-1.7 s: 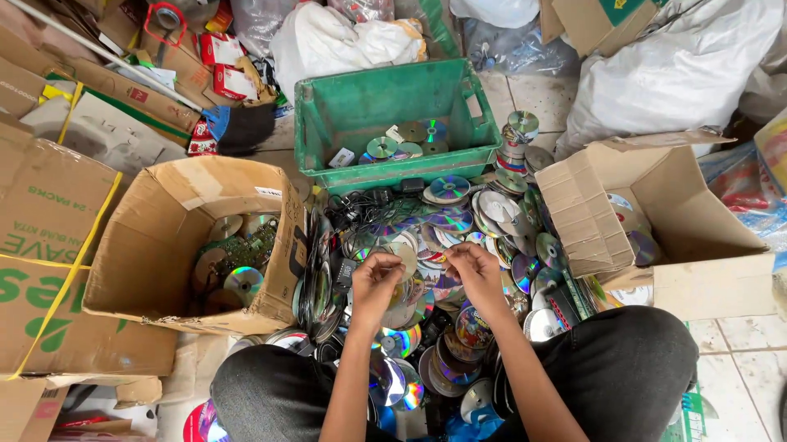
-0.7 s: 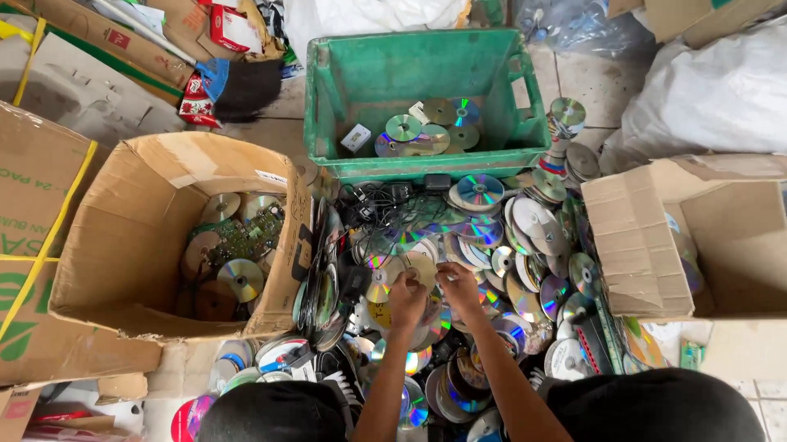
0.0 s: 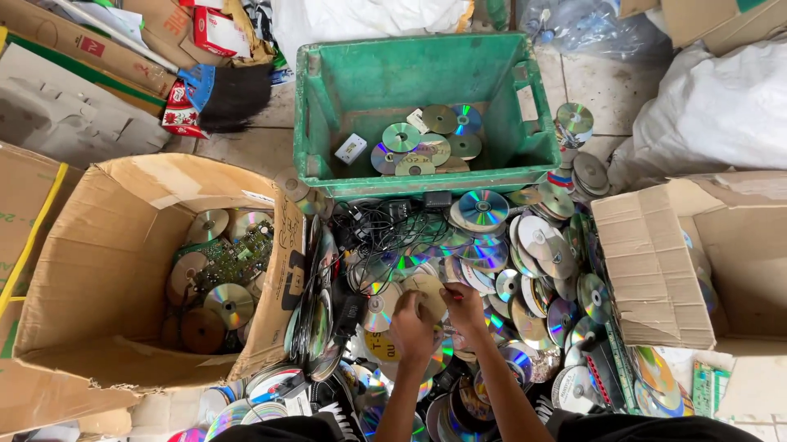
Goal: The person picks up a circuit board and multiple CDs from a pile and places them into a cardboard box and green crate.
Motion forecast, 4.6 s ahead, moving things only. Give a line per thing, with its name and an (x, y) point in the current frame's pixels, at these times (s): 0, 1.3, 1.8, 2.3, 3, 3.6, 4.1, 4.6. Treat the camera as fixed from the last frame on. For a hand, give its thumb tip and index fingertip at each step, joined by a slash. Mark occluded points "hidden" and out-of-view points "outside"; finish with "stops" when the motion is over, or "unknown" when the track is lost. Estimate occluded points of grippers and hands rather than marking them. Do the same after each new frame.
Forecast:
silver GT PRO CD: (424, 296) (486, 371) (484, 330) (477, 307) (475, 305) (469, 300) (466, 291) (406, 278)
left hand: (419, 308)/(424, 298) (473, 380)/(472, 362) (462, 373)/(460, 358) (485, 397)/(483, 363) (475, 394)/(483, 377) (470, 390)/(475, 369) (470, 382)/(472, 365) (410, 368)/(402, 336)
right hand: (442, 291)/(439, 289) (551, 370)/(533, 348) (537, 369)/(535, 349) (528, 384)/(524, 352) (529, 383)/(519, 363) (521, 381)/(511, 357) (516, 374)/(505, 350) (436, 359)/(422, 331)

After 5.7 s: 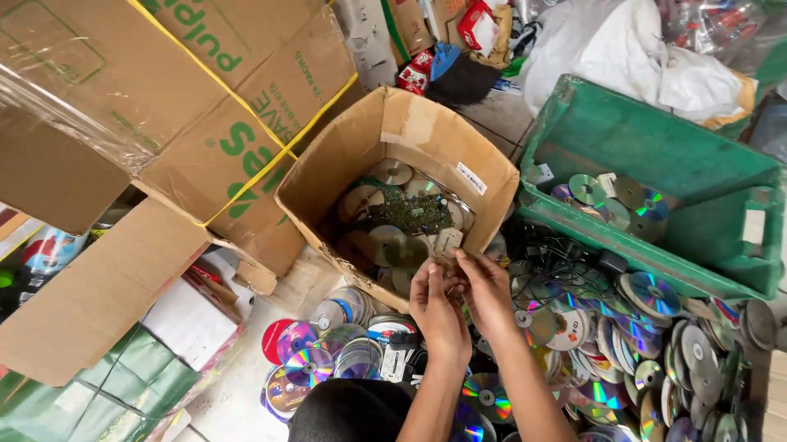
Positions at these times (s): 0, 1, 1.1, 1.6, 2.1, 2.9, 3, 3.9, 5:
left hand: (434, 267)/(435, 257) (762, 404)/(758, 415) (783, 441)/outside (695, 402)/(710, 402) (673, 375)/(678, 364) (657, 358)/(649, 347) (655, 354)/(646, 344) (643, 342)/(635, 331) (699, 370)/(693, 338)
right hand: (460, 255)/(453, 251) (784, 432)/(776, 422) outside outside/(778, 428) (692, 382)/(690, 375) (561, 325)/(560, 315) (558, 326)/(559, 317) (570, 329)/(571, 325) (705, 382)/(732, 366)

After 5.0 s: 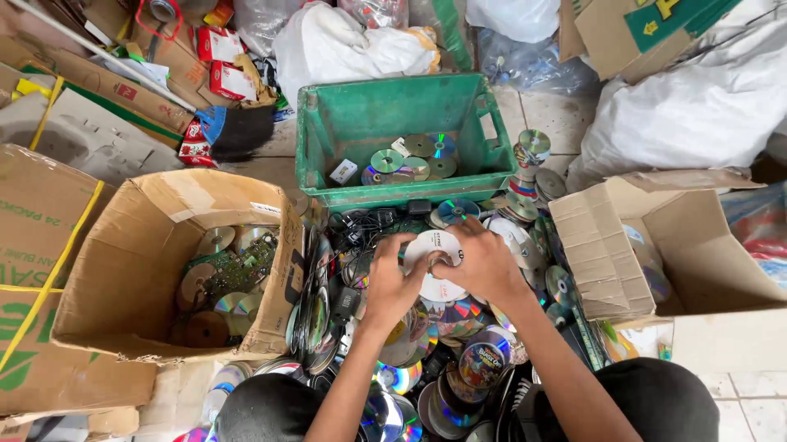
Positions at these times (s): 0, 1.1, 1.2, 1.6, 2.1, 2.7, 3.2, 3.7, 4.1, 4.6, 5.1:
white CD-R disc: (437, 264) (441, 281) (441, 280) (435, 268) (431, 267) (473, 257) (625, 259) (707, 291) (713, 278) (715, 271) hidden
left hand: (423, 258)/(413, 237) (440, 284)/(431, 261) (440, 284)/(430, 261) (429, 271)/(415, 253) (430, 272)/(412, 251) (469, 264)/(452, 241) (618, 265)/(597, 231) (675, 283)/(663, 257) (705, 276)/(680, 257) (695, 260)/(688, 255) (603, 238)/(605, 235)
right hand: (436, 263)/(450, 239) (453, 280)/(448, 241) (455, 279)/(448, 240) (452, 276)/(457, 230) (446, 270)/(452, 228) (492, 256)/(494, 217) (632, 267)/(646, 235) (730, 302)/(728, 294) (746, 309)/(732, 304) (725, 295)/(711, 290) (644, 237)/(632, 243)

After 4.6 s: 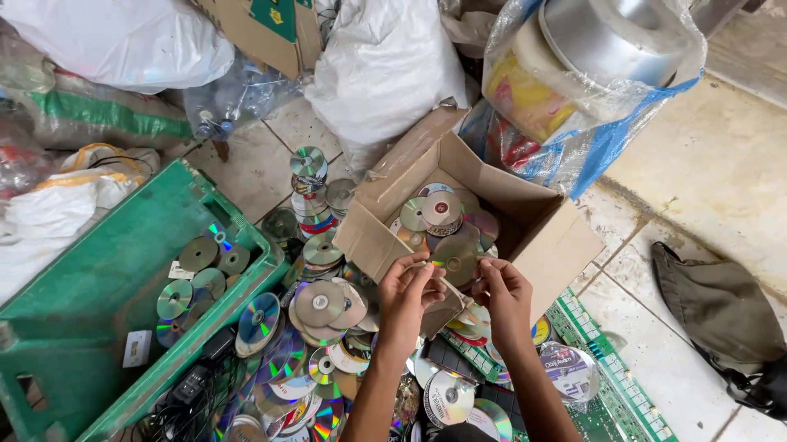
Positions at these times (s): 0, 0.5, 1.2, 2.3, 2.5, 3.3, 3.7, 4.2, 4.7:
beige karaoke CD with blue lettering: (246, 431) (246, 431) (246, 431) outside (253, 440) (208, 439) outside outside outside
left hand: (431, 266)/(429, 256) (244, 428)/(249, 417) outside outside outside outside outside outside outside
right hand: (487, 264)/(477, 263) (296, 377)/(293, 388) outside (261, 431)/(258, 421) (262, 430)/(267, 416) (217, 431)/(215, 419) outside/(222, 438) outside/(245, 437) outside/(236, 435)

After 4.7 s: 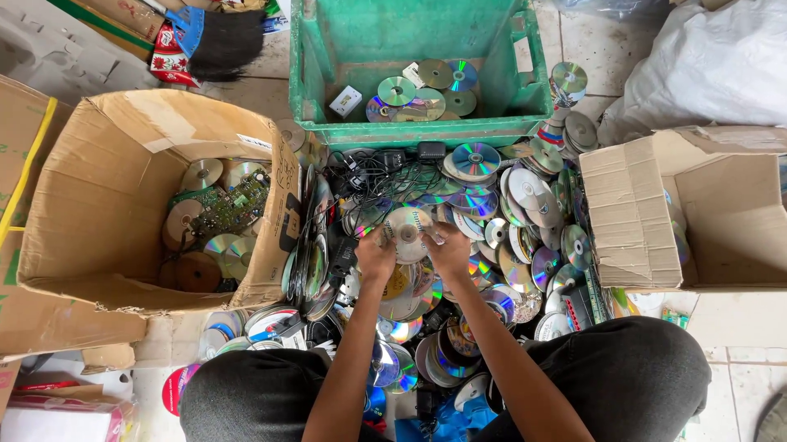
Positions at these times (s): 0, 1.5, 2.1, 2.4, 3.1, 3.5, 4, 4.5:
beige karaoke CD with blue lettering: (408, 233) (467, 234) (445, 237) (426, 223) (337, 222) (259, 234) (235, 243) (244, 236)
left hand: (394, 241)/(387, 225) (466, 265)/(449, 219) (454, 271)/(444, 235) (433, 250)/(423, 225) (323, 238)/(304, 225) (217, 271)/(180, 261) (166, 295)/(128, 287) (183, 271)/(158, 277)
right hand: (424, 232)/(431, 222) (471, 282)/(482, 266) (469, 270)/(480, 252) (468, 239)/(464, 226) (361, 224)/(356, 211) (258, 234)/(252, 227) (228, 237)/(229, 232) (227, 227)/(229, 225)

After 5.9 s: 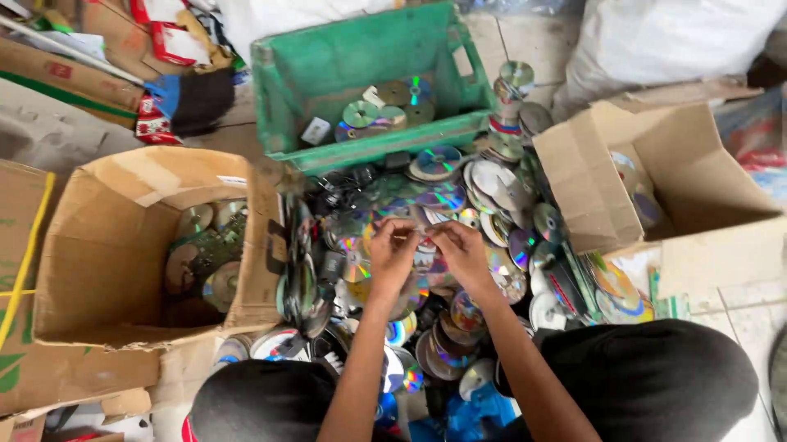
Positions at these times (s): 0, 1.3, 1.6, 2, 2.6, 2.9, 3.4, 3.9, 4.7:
yellow picture-printed VCD: (376, 237) (396, 225) (394, 215) (392, 162) (384, 245) (394, 264) (406, 266) (399, 259) (403, 257)
left hand: (414, 232)/(414, 224) (404, 236)/(375, 214) (405, 238)/(383, 188) (378, 200)/(339, 133) (390, 255)/(373, 209) (408, 329)/(346, 209) (427, 331)/(373, 223) (418, 318)/(367, 223) (358, 239)/(430, 300)
right hand: (433, 233)/(428, 233) (405, 226)/(402, 216) (403, 212)/(403, 213) (404, 182)/(412, 176) (421, 272)/(414, 260) (435, 295)/(435, 260) (440, 307)/(449, 206) (443, 279)/(441, 206) (445, 239)/(456, 267)

